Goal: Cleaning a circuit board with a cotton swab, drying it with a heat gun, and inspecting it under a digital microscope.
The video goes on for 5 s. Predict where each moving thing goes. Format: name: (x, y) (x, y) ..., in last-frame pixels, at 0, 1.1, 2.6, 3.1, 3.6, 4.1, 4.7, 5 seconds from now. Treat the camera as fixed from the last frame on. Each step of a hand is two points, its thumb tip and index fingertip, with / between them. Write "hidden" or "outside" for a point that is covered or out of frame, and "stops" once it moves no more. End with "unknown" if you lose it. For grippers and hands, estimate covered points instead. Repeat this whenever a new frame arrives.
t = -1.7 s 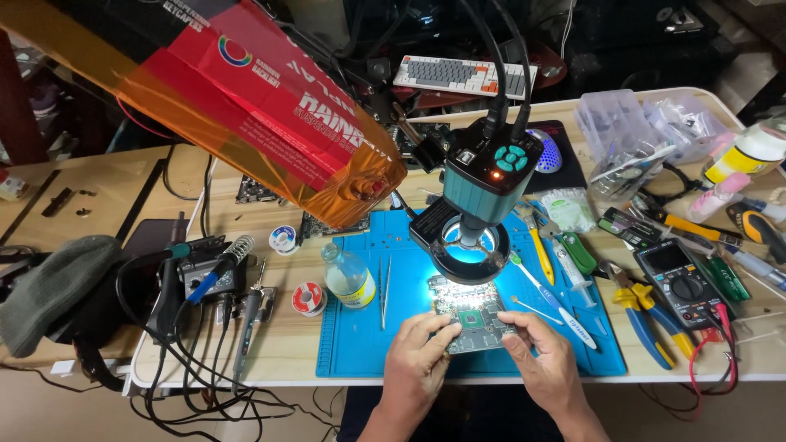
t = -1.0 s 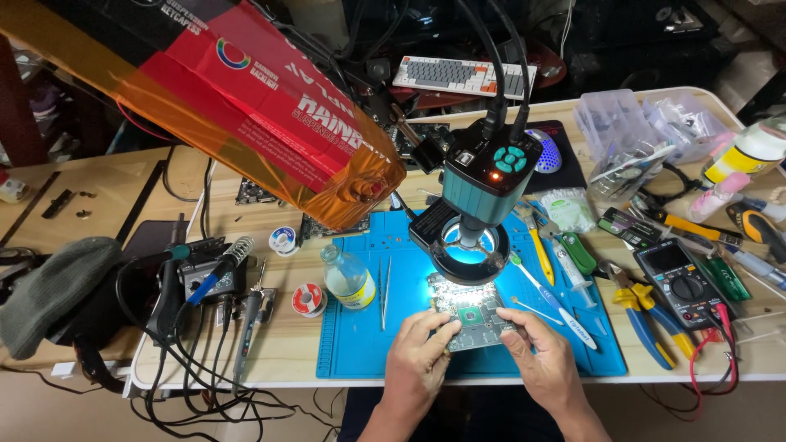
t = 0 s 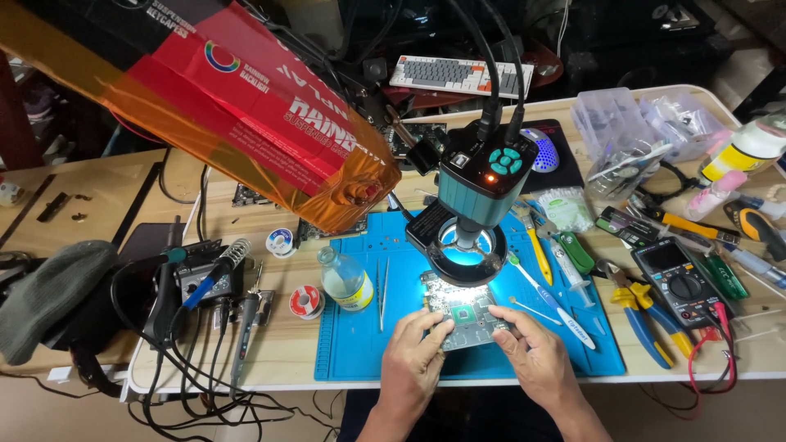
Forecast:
right hand: (497, 334)/(490, 311) (532, 322)/(530, 291) (467, 239)/(473, 212) stops

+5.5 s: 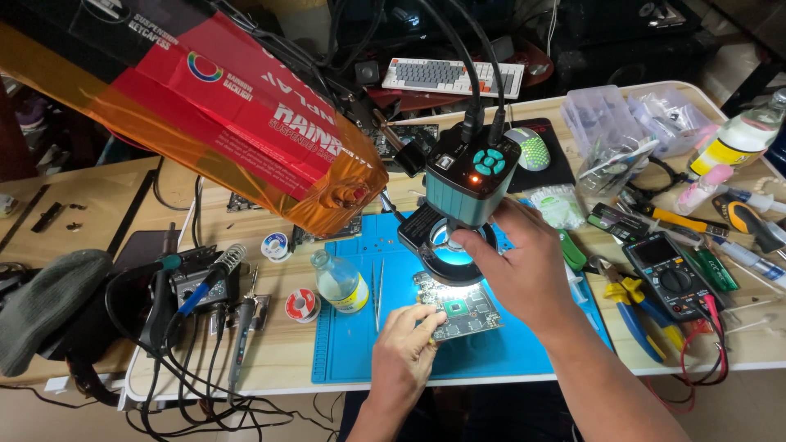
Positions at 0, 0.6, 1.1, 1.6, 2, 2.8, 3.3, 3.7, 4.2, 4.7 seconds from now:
green circuit board: (456, 306) (456, 311) (457, 316) (457, 320) (457, 320) (458, 319) (457, 320) (458, 320) (458, 321) (440, 320)
left hand: (434, 334)/(443, 310) (428, 344)/(443, 318) (433, 350)/(444, 322) (436, 352)/(446, 326) (439, 352)/(446, 326) (438, 353)/(446, 327) (439, 353)/(447, 327) (437, 355)/(447, 327) (441, 359)/(446, 326) (438, 351)/(445, 322)
right hand: (458, 235)/(461, 205) (458, 235)/(460, 206) (458, 235)/(460, 206) (456, 236)/(459, 206) (455, 235)/(460, 208) (458, 240)/(465, 210) (520, 292)/(517, 280) (485, 317)/(484, 306) (485, 317)/(482, 303) (460, 332)/(455, 326)

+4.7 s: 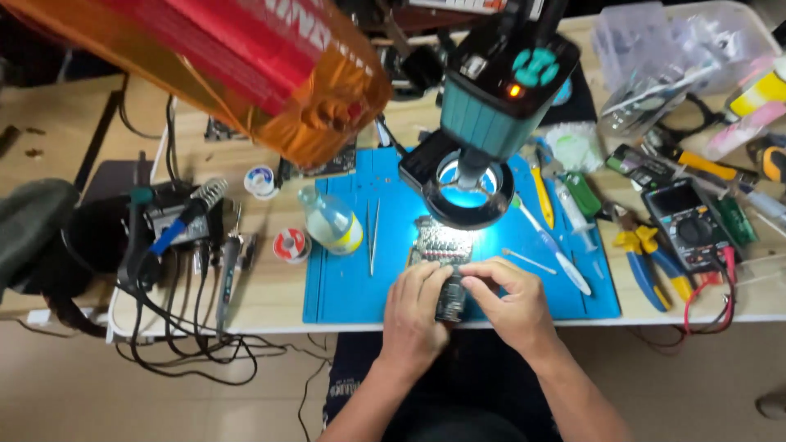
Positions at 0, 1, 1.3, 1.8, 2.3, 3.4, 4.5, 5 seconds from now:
green circuit board: (442, 266) (443, 271) (437, 270) (434, 260) (437, 252) stops
left hand: (438, 297)/(447, 268) (426, 291)/(442, 278) (421, 285)/(428, 272) (417, 275)/(423, 259) (416, 269)/(424, 253) (412, 272)/(423, 254) (422, 271)/(431, 254) (416, 269)/(427, 252)
right hand: (463, 279)/(458, 272) (495, 257)/(484, 255) (489, 252)/(480, 249) (490, 238)/(484, 242) (491, 234)/(492, 246) (489, 235)/(489, 245) (497, 243)/(487, 238) (492, 237)/(491, 241)

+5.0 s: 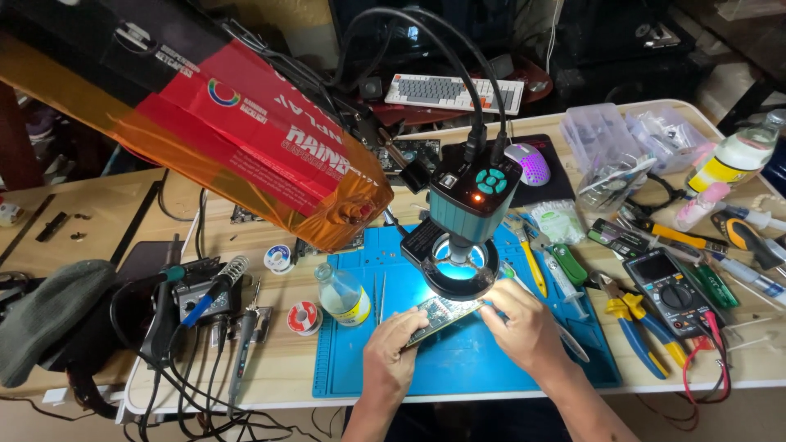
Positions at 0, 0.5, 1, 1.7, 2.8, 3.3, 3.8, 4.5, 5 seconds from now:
green circuit board: (440, 317) (437, 316) (437, 316) (435, 315) (432, 317) (429, 313) (425, 311) stops
right hand: (485, 303)/(485, 307) (486, 303)/(497, 318) (486, 302)/(498, 318) (485, 306)/(485, 314) (478, 308)/(478, 310) (474, 307)/(483, 314) (510, 296)/(501, 285) (465, 265)/(475, 224) (458, 264)/(466, 225)

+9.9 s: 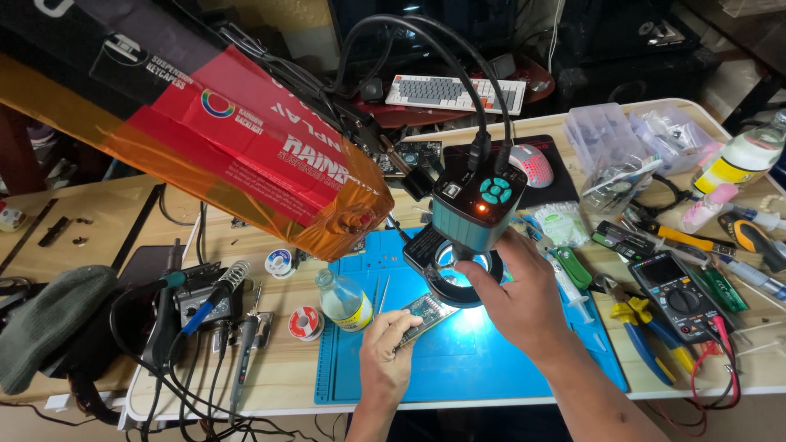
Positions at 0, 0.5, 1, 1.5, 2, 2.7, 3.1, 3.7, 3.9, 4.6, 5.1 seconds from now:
left hand: (413, 335)/(420, 318) (412, 335)/(421, 318) (412, 337)/(421, 318) (412, 336)/(421, 318) (410, 339)/(421, 319) (416, 336)/(421, 317) (416, 363)/(405, 329) (481, 279)/(443, 233) (488, 272)/(451, 239) (486, 261)/(458, 243) (485, 260)/(459, 245)
right hand: (461, 269)/(469, 226) (461, 270)/(469, 228) (460, 270)/(467, 227) (468, 272)/(477, 228) (468, 321)/(467, 299) (447, 314)/(455, 281) (447, 314)/(459, 282) (455, 308)/(464, 277) (453, 308)/(462, 281) stops

